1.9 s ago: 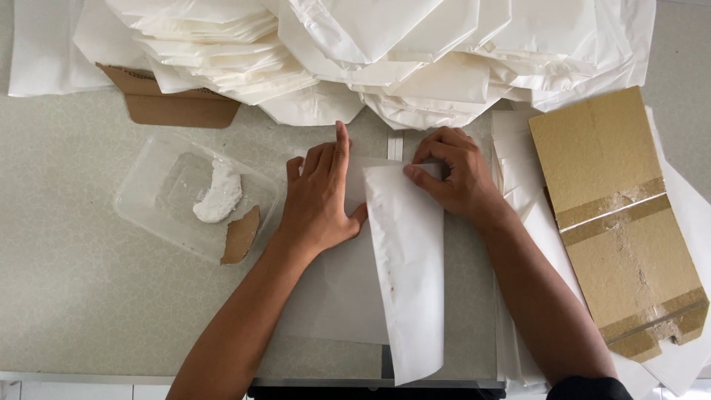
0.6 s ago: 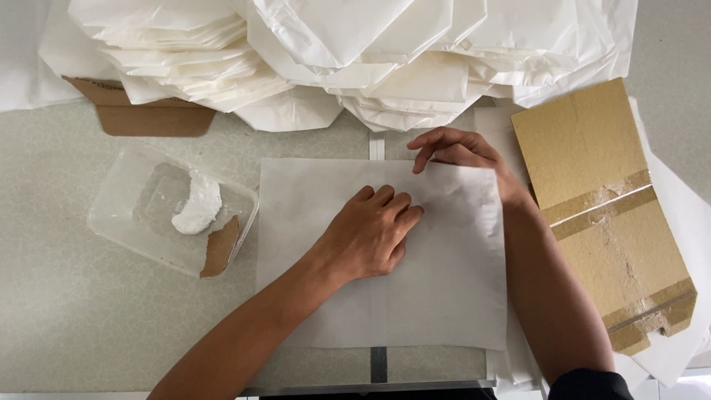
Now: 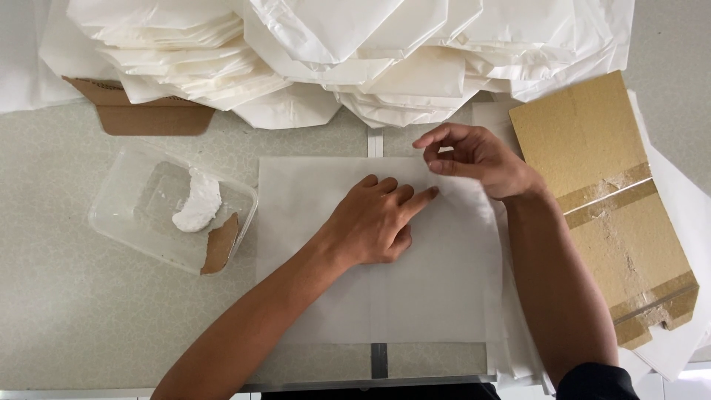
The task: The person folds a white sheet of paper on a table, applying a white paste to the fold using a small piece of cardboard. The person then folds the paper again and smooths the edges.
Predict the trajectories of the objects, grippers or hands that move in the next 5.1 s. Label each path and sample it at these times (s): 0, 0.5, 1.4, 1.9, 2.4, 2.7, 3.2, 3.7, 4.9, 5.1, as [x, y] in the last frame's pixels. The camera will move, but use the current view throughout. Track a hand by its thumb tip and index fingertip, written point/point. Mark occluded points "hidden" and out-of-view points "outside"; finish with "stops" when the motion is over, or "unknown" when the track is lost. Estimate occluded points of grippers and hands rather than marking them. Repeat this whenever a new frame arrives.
white paper sheet: [378, 251] [375, 258] [351, 258] [351, 258] [347, 260] [348, 262] [341, 264] [333, 256] [370, 267] [371, 267]
clear plastic tub of white paste: [173, 207] [173, 207] [153, 207] [146, 204] [138, 206] stops
left hand: [399, 228]/[430, 195] [406, 204]/[405, 204] [330, 197]/[299, 160] [282, 198]/[292, 168] [293, 208]/[273, 153] [275, 204]/[252, 156] [303, 268]/[246, 157] [298, 267]/[230, 193] [365, 223]/[370, 176] [368, 220]/[370, 178]
right hand: [436, 167]/[418, 147] [413, 179]/[394, 150] [389, 167]/[394, 151] [388, 168]/[394, 150] [383, 171]/[393, 155] [382, 170]/[392, 155] [379, 170]/[390, 155] [378, 168]/[389, 152] stops

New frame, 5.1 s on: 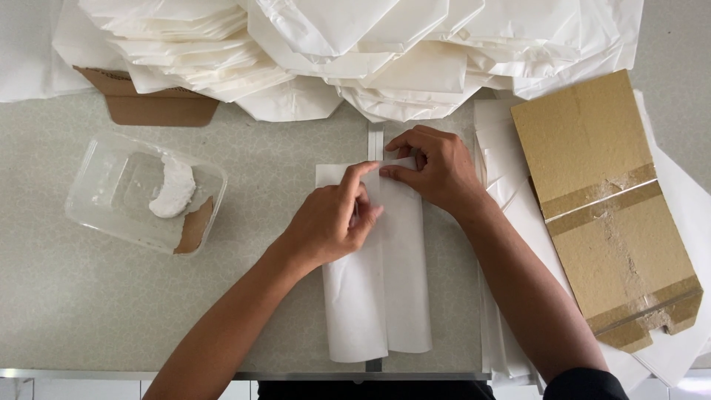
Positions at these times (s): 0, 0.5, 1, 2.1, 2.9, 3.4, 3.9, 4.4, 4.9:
white paper sheet: [375, 262] [370, 264] [377, 264] [357, 262] [341, 260] [347, 262] [354, 262] [357, 269] [363, 262]
left hand: [373, 215]/[377, 173] [355, 193]/[359, 167] [350, 175]/[342, 175] [291, 155]/[300, 160] [251, 148]/[261, 196] [255, 154]/[269, 197] [261, 166]/[267, 209] [301, 166]/[288, 169] [303, 214]/[322, 167]

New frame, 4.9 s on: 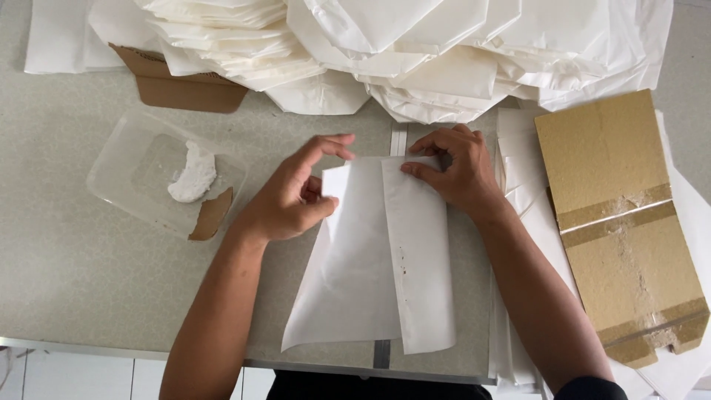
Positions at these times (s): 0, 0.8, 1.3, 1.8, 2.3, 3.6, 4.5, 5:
white paper sheet: [380, 256] [376, 251] [385, 248] [386, 246] [391, 245] [386, 243] [385, 238] [384, 235]
left hand: [327, 204]/[349, 159] [358, 165]/[356, 175] [371, 150]/[363, 152] [343, 127]/[355, 132] [330, 118]/[349, 123] [369, 142]/[361, 152] [392, 281]/[388, 179] [392, 333]/[396, 205]

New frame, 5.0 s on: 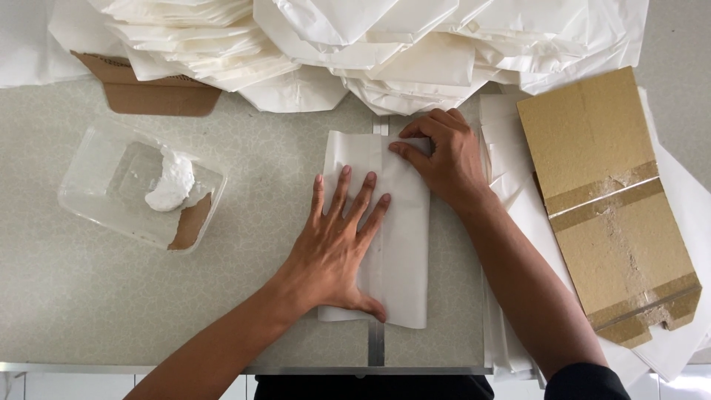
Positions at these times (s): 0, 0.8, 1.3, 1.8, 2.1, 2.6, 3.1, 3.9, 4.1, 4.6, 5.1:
white paper sheet: [377, 230] [378, 230] [374, 248] [372, 248] [370, 247] [365, 246] [359, 250] [365, 246] [369, 242] [383, 244] [378, 258]
left hand: [390, 328]/[387, 198] [370, 231]/[352, 174] [371, 243]/[374, 207] [373, 261]/[382, 210] [376, 266]/[368, 187] [369, 209]/[363, 186] [363, 209]/[378, 169] [373, 227]/[384, 168] [377, 225]/[391, 163] [345, 247]/[310, 234] [348, 249]/[334, 202]
right hand: [395, 145]/[403, 135] [378, 167]/[372, 147] [332, 144]/[348, 137] [326, 125]/[322, 121] [375, 144]/[369, 137] [398, 195]/[371, 182] [391, 194]/[390, 161] [399, 319]/[406, 272] [390, 383]/[429, 367] [417, 243]/[413, 193] [401, 187]/[397, 157]

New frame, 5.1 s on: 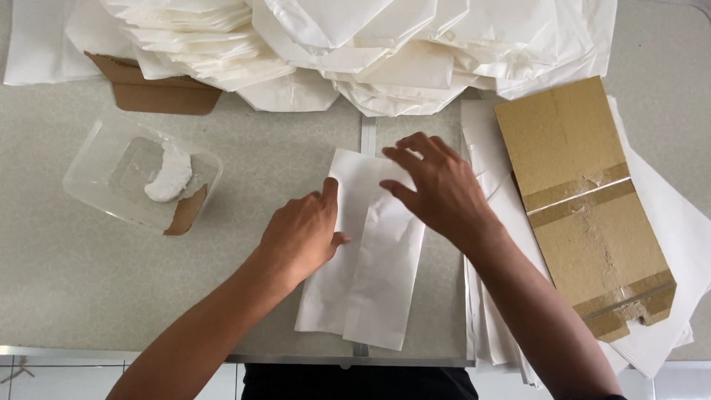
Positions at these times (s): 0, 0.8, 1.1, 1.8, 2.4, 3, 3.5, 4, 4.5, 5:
white paper sheet: [367, 249] [377, 241] [380, 238] [396, 251] [395, 245] [382, 243] [385, 243] [383, 242] [382, 242] [377, 242]
small brown cardboard scrap: [187, 211] [187, 211] [187, 211] [175, 241] [149, 201] [352, 96] [396, 165] [397, 158] [390, 165] [235, 197]
left hand: [339, 241]/[327, 197] [366, 203]/[359, 172] [377, 201]/[367, 177] [394, 209]/[384, 173] [389, 207]/[385, 169] [375, 205]/[387, 182] [378, 206]/[383, 186] [380, 206]/[383, 189] [382, 209]/[385, 197] [372, 204]/[372, 175]
right hand: [388, 183]/[385, 155] [383, 162]/[378, 146] [327, 148]/[310, 116] [193, 256]/[203, 251] [178, 193]/[177, 200] [363, 108]/[373, 80] [408, 162]/[390, 166] [410, 156]/[391, 158] [392, 164]/[383, 162] [265, 190]/[237, 183]

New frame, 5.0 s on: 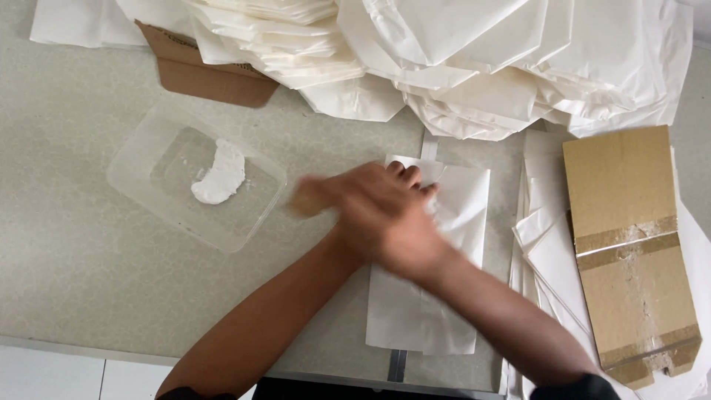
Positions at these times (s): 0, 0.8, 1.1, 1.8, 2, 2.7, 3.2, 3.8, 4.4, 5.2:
white paper sheet: [429, 256] [427, 254] [431, 252] [439, 247] [438, 249] [423, 258] [422, 265] [427, 259] [421, 243] [430, 233]
small brown cardboard scrap: [309, 198] [225, 223] stops
left hand: [430, 216]/[430, 184] [419, 206]/[408, 198] [425, 198]/[417, 199] [417, 179]/[424, 178] [412, 183]/[423, 138] [415, 196]/[428, 156] [415, 194]/[420, 174] [418, 180]/[392, 134] [433, 227]/[430, 214] [438, 218]/[445, 216]
right hand: [344, 195]/[317, 185] [368, 211]/[377, 214] [455, 171]/[456, 166] [497, 155]/[480, 144] [484, 161]/[474, 145] [450, 174]/[452, 158] [445, 182]/[451, 177] [448, 176]/[454, 163] [463, 159]/[462, 156] [455, 172]/[450, 153]

